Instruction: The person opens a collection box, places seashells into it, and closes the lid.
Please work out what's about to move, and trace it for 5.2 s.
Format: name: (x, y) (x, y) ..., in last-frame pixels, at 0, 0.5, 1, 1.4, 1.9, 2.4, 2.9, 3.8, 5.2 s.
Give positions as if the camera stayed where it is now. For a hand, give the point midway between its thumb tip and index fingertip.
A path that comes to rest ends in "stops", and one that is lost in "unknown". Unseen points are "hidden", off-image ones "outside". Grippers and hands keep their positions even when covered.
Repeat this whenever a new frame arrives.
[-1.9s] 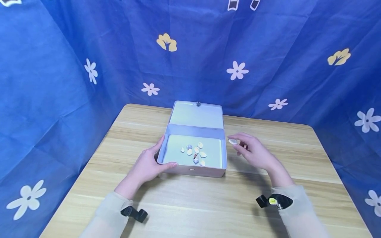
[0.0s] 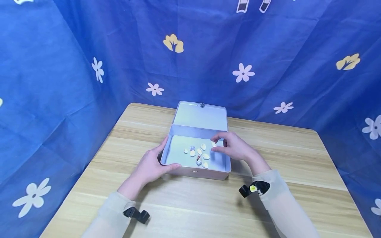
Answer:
left hand: (163, 150) (163, 150) (163, 150) (163, 150) (161, 146) (162, 132) (161, 115) (161, 105) (166, 103)
right hand: (201, 146) (201, 145) (202, 145) (205, 146) (211, 144) (219, 134) (228, 121) (226, 117) (220, 115)

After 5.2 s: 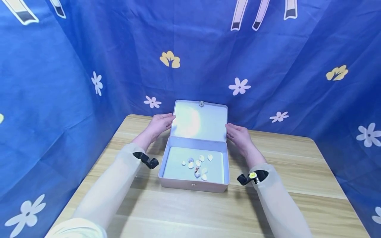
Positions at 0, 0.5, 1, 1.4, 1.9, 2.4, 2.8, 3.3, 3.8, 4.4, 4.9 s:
pink tin box's hinged lid: (200, 121) (200, 117) (200, 117) (201, 119) (201, 122) (201, 125) (200, 129) (198, 135) (196, 141) (194, 147) (193, 152)
left hand: (164, 115) (164, 114) (163, 114) (161, 117) (161, 122) (159, 128) (157, 132) (154, 140) (150, 147) (145, 152) (144, 155)
right hand: (217, 125) (217, 124) (219, 125) (219, 127) (220, 132) (220, 136) (224, 137) (225, 141) (224, 147) (223, 153) (222, 159)

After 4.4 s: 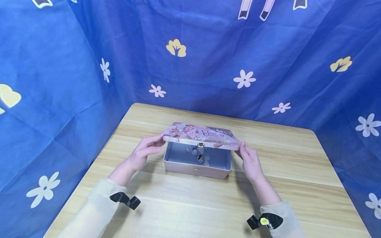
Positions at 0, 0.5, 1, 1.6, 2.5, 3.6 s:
pink tin box's hinged lid: (201, 135) (200, 140) (200, 143) stops
left hand: (153, 140) (151, 144) (151, 147) (153, 148) (158, 147) (159, 146)
right hand: (228, 142) (226, 148) (225, 151) (222, 152) stops

